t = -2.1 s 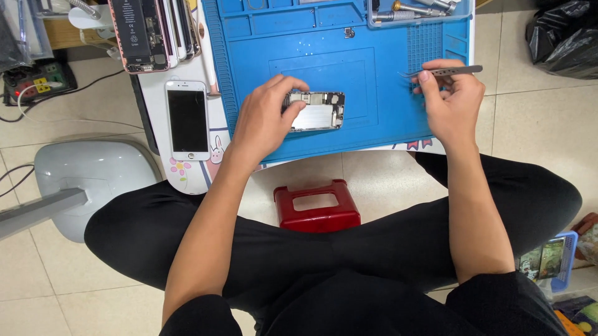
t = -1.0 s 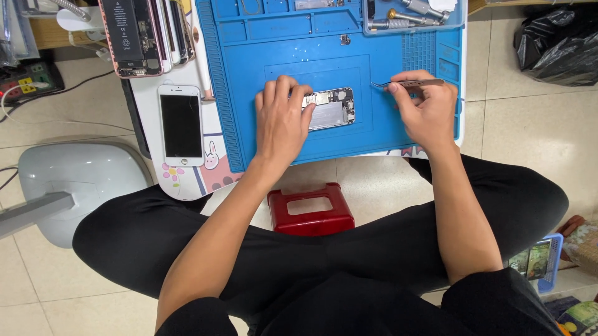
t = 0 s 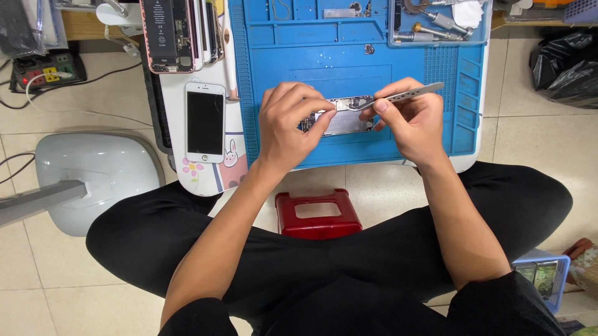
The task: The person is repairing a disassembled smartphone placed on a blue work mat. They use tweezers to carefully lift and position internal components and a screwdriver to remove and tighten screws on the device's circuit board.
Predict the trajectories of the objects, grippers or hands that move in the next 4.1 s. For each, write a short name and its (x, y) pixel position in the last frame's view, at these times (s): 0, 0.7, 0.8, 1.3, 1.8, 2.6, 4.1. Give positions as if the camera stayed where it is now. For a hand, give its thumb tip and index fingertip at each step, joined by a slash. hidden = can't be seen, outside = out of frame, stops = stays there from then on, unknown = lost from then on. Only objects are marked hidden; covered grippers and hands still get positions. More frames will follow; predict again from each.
curved metal tweezers: (397, 97) (385, 128) (385, 128) (390, 122) (388, 126) (376, 104) (423, 98)
left hand: (332, 108)/(332, 111) (341, 113)/(337, 113) (341, 114)/(337, 114) (341, 111)/(339, 111) (342, 111)/(340, 110) (331, 123)/(328, 102) (333, 121)/(336, 105)
right hand: (375, 100)/(373, 97) (368, 118)/(360, 126) (367, 119)/(359, 125) (367, 115)/(365, 119) (365, 118)/(361, 123) (363, 104)/(360, 99) (402, 89)/(397, 83)

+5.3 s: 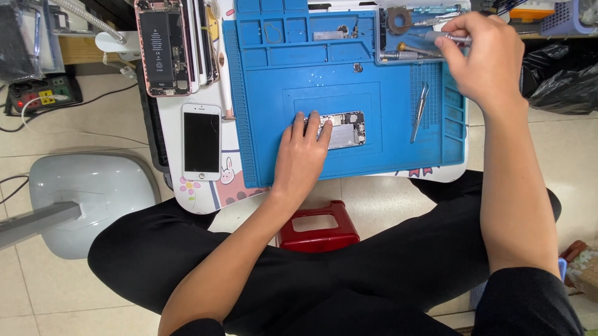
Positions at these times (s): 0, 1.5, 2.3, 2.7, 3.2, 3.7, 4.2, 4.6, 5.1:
silver precision screwdriver: (447, 39) (359, 89) (350, 100) (345, 109) (346, 114) hidden hidden hidden hidden
right hand: (440, 39)/(448, 30) (344, 96)/(341, 98) (339, 105)/(337, 103) (331, 113)/(335, 110) (334, 109)/(338, 104) (334, 107)/(337, 105) (337, 106)/(329, 100) (329, 102)/(337, 102) (332, 98)/(332, 100)

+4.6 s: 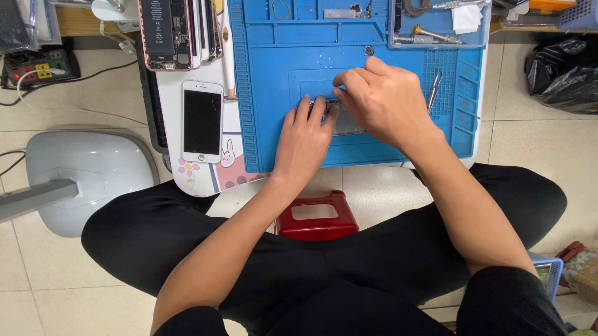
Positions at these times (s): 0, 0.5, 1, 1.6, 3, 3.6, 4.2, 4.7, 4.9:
curved metal tweezers: (434, 95) (434, 95) (434, 95) (434, 95) (434, 95) (434, 95) (434, 95) (437, 99) (442, 112)
silver precision screwdriver: hidden hidden hidden hidden (350, 98) (461, 30) (449, 20) (445, 23) (445, 23)
left hand: (322, 122)/(335, 106) (323, 122)/(335, 106) (323, 123)/(335, 106) (332, 127)/(334, 112) (334, 123)/(332, 114) (323, 111)/(333, 106) (317, 111)/(332, 100) (334, 117)/(336, 107) (333, 116)/(336, 110)
right hand: (338, 84)/(346, 84) (342, 80)/(342, 82) (348, 81)/(340, 81) (346, 84)/(345, 83) (342, 98)/(345, 81) (441, 28)/(460, 22) (444, 23)/(444, 12) (427, 97)/(439, 80) (438, 106)/(434, 101)

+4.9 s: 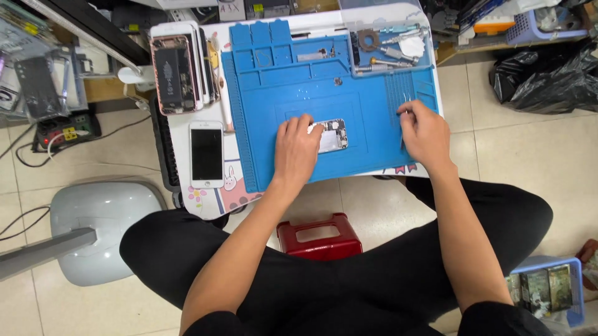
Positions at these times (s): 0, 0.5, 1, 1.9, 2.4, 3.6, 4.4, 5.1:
curved metal tweezers: (406, 121) (390, 127) (404, 122) (395, 122) (344, 125) (332, 124) (349, 116) (348, 78)
right hand: (403, 117)/(399, 114) (395, 129)/(395, 116) (384, 124)/(386, 121) (372, 120)/(372, 122) (337, 127)/(333, 128) (334, 130)/(329, 130) (380, 118)/(371, 115) (394, 53)/(401, 47)

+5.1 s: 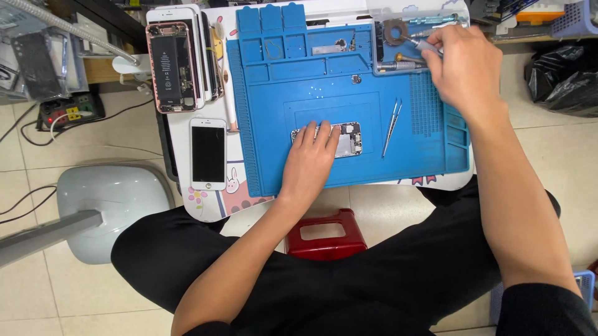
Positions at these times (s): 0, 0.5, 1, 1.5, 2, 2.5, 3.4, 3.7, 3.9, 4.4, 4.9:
silver precision screwdriver: (427, 48) (395, 107) (359, 110) (358, 112) (350, 120) (349, 118) (340, 124) hidden hidden hidden hidden
right hand: (425, 50)/(434, 44) (383, 113)/(383, 108) (348, 117)/(347, 112) (347, 118)/(347, 114) (339, 124)/(341, 121) (337, 122)/(341, 107) (337, 117)/(338, 109) (343, 112)/(335, 108) (336, 113)/(338, 108) (335, 111)/(330, 110) (338, 112)/(333, 105)

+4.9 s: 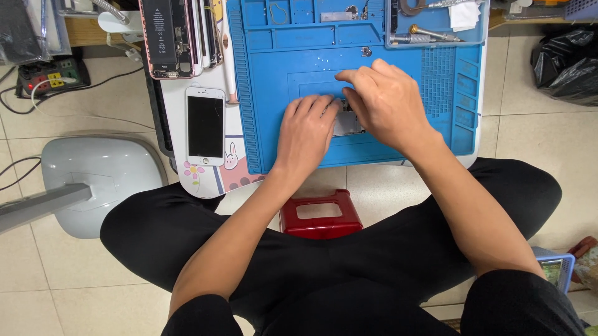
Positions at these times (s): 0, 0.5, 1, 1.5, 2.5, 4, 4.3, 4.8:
curved metal tweezers: (409, 104) (409, 104) (409, 104) (409, 104) (409, 104) (411, 108) (414, 107) (459, 183)
silver precision screwdriver: hidden (385, 81) (451, 17) (438, 22) stops
left hand: (331, 115)/(338, 102) (336, 109)/(333, 104) (315, 116)/(311, 102) (309, 120)/(303, 105) (306, 131)/(295, 107) (332, 130)/(330, 101) stops
right hand: (348, 85)/(343, 77) (395, 69)/(389, 70) (462, 18)/(460, 10) (447, 25)/(445, 14) (359, 132)/(356, 100) (398, 107)/(398, 90) (393, 112)/(394, 109) (426, 157)/(419, 141)

